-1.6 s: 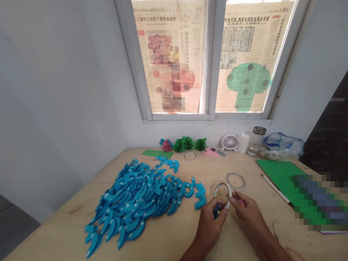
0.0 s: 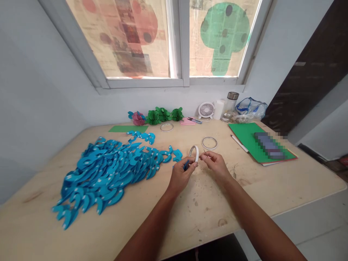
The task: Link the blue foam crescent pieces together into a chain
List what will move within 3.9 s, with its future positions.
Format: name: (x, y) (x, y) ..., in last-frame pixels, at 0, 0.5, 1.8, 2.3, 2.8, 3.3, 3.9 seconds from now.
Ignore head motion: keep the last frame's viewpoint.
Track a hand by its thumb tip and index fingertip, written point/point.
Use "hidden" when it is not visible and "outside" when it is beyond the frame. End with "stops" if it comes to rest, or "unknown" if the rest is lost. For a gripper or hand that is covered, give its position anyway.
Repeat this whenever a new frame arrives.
left hand: (197, 164)/(198, 166) (198, 165)/(199, 164) (194, 161)/(195, 154) (195, 163)/(198, 155) stops

